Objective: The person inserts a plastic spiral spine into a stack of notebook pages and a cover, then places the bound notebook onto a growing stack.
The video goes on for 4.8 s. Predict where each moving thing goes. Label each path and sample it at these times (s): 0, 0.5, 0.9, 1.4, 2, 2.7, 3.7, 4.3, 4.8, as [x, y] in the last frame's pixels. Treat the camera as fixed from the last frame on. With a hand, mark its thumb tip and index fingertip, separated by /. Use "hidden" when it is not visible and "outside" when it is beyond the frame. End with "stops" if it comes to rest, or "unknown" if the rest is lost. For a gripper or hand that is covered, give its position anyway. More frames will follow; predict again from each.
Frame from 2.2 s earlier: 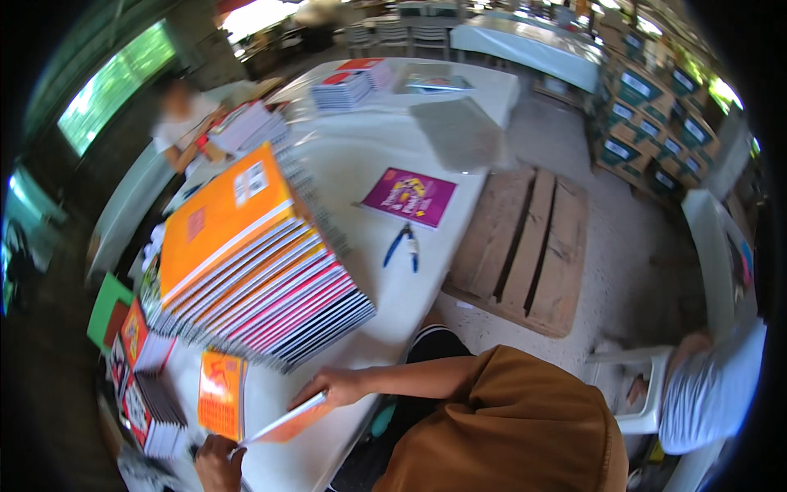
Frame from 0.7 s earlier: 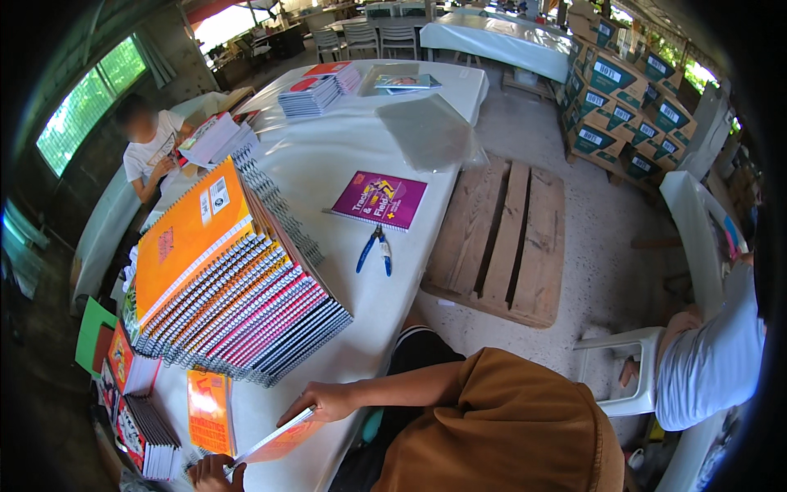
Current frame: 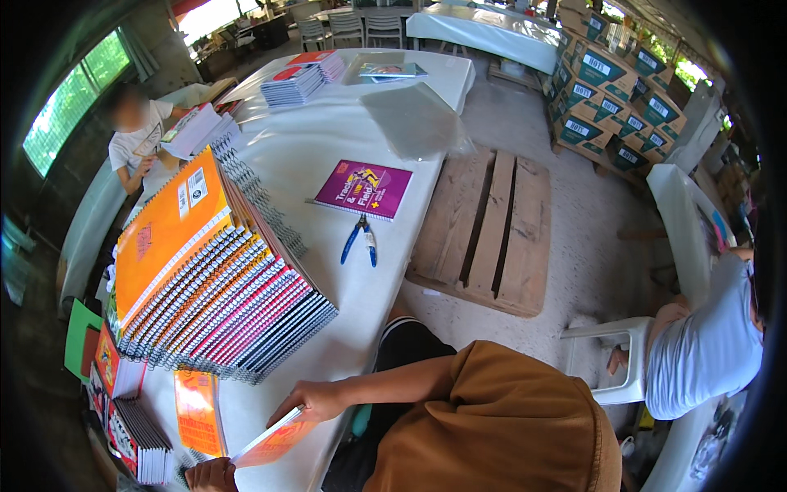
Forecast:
orange gymnastics notebook: [274, 440] [277, 439] [276, 443] [278, 445] [288, 438] [291, 439] [277, 451] [275, 431] [277, 441]
black spiral coil: [223, 471] [225, 470] [223, 475] [229, 470] [236, 464] [225, 476] [241, 468] [215, 469] [224, 464]
left hand: [228, 467]/[223, 462] [236, 467]/[225, 469] [229, 470]/[219, 465] [234, 468]/[225, 463] [251, 462]/[219, 458] [307, 454]/[232, 454] [171, 410]/[164, 406] [221, 423]/[222, 439] [306, 450]/[240, 466]
right hand: [292, 419]/[271, 423] [294, 424]/[272, 426] [295, 425]/[272, 427] [298, 425]/[274, 430] [308, 424]/[285, 425] [308, 433]/[282, 428] [304, 441]/[279, 448] [282, 415]/[266, 413] [296, 426]/[272, 430]

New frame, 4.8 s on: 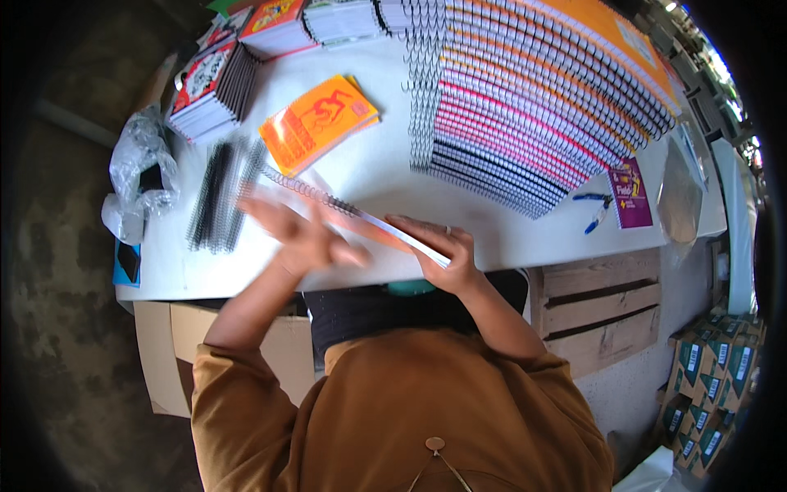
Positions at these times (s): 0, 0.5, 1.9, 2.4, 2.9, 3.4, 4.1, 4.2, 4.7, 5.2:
orange gymnastics notebook: [379, 230] [369, 222] [390, 236] hidden [561, 4] [571, 9] outside outside [578, 2] [578, 2]
black spiral coil: [301, 188] [312, 188] [358, 203] hidden [598, 34] [616, 47] [595, 38] [575, 21] [549, 11] [549, 11]
orange gymnastics notebook: [318, 123] [318, 123] [318, 123] [318, 123] [318, 123] [318, 123] [318, 123] [318, 123] [325, 119] [329, 152]
left hand: [382, 265]/[329, 212] [399, 301]/[382, 231] [427, 235]/[430, 218] unknown

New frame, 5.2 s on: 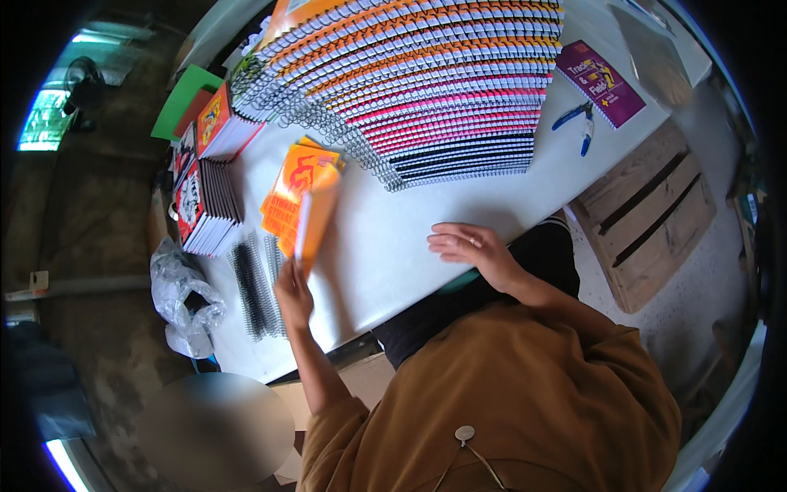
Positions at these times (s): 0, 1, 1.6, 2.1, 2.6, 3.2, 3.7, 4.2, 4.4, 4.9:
orange gymnastics notebook: [315, 219] [415, 230] [392, 236] [395, 250] [390, 265] [391, 283] [403, 279] [400, 279] [363, 291] [356, 255]
black spiral coil: hidden [293, 283] [290, 298] [285, 308] [293, 302] [283, 306] [293, 294] [299, 280] [319, 295] [339, 260]
left hand: [301, 264]/[304, 261] [291, 269]/[280, 268] [287, 298]/[302, 299] [302, 297]/[297, 296] [299, 304]/[288, 289] [359, 309]/[273, 295] [403, 329]/[344, 299] [401, 312]/[328, 279] [352, 290]/[290, 280] [420, 288]/[353, 270]
right hand: [447, 243]/[435, 235] [438, 225]/[430, 216] [411, 225]/[399, 215] [416, 241]/[399, 234] [421, 259]/[394, 251] [419, 279]/[393, 274] [413, 287]/[391, 274] [416, 285]/[389, 271] [398, 292]/[366, 284] [388, 281]/[362, 265]

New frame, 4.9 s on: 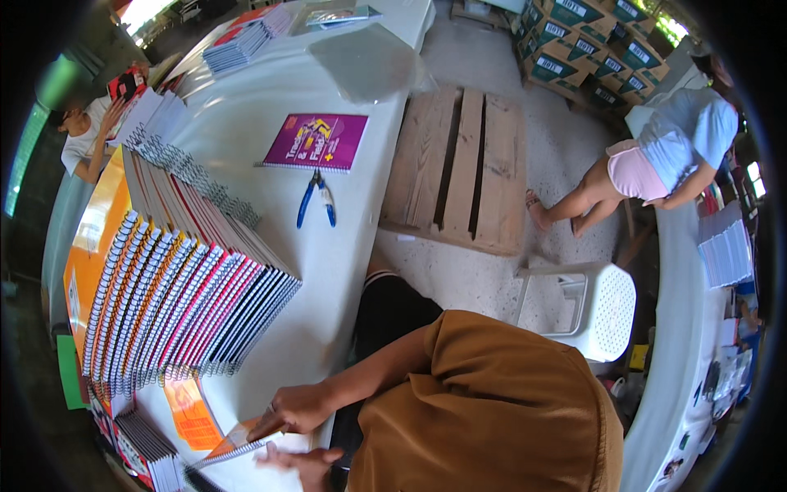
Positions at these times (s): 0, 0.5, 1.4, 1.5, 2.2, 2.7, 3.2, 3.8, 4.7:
orange gymnastics notebook: [246, 438] [256, 438] [254, 449] [251, 447] hidden [64, 259] [84, 273] [80, 281] [80, 281]
black spiral coil: [231, 454] [229, 454] [226, 453] [224, 450] [88, 461] [46, 212] [69, 231] [69, 231] hidden
orange gymnastics notebook: [191, 410] [191, 410] [191, 410] [191, 410] [191, 410] [191, 410] [191, 410] [193, 404] [255, 444]
left hand: [303, 429]/[244, 455] [297, 442]/[226, 436] [280, 411]/[250, 399] [267, 413]/[251, 403] unknown
right hand: [281, 438]/[255, 442] [290, 439]/[259, 441] [272, 429]/[264, 422] [268, 424]/[264, 417] [113, 417]/[68, 378] [140, 188]/[163, 112] [120, 195]/[125, 173] [258, 333]/[231, 314] [247, 428]/[240, 427]

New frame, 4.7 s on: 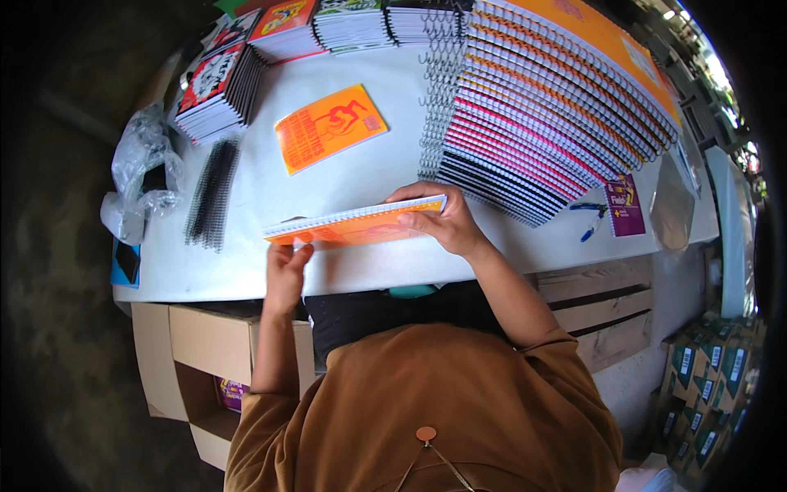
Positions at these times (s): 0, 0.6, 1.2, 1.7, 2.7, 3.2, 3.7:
orange gymnastics notebook: [357, 224] [375, 219] [395, 208] [397, 207] [401, 210] [398, 216] [391, 212]
black spiral coil: hidden [226, 184] [271, 224] [271, 220] [274, 189] [287, 196] [294, 187]
left hand: [308, 249]/[301, 221] [237, 177]/[223, 179] [293, 189]/[301, 208] [298, 186]/[302, 210] [313, 186]/[309, 172] [321, 205]/[319, 178] [314, 191]/[316, 170]
right hand: [400, 217]/[390, 205] [413, 220]/[399, 204] [434, 211]/[427, 193] [436, 212]/[427, 192] [443, 215]/[431, 199] [446, 227]/[425, 206] [431, 227]/[418, 208]

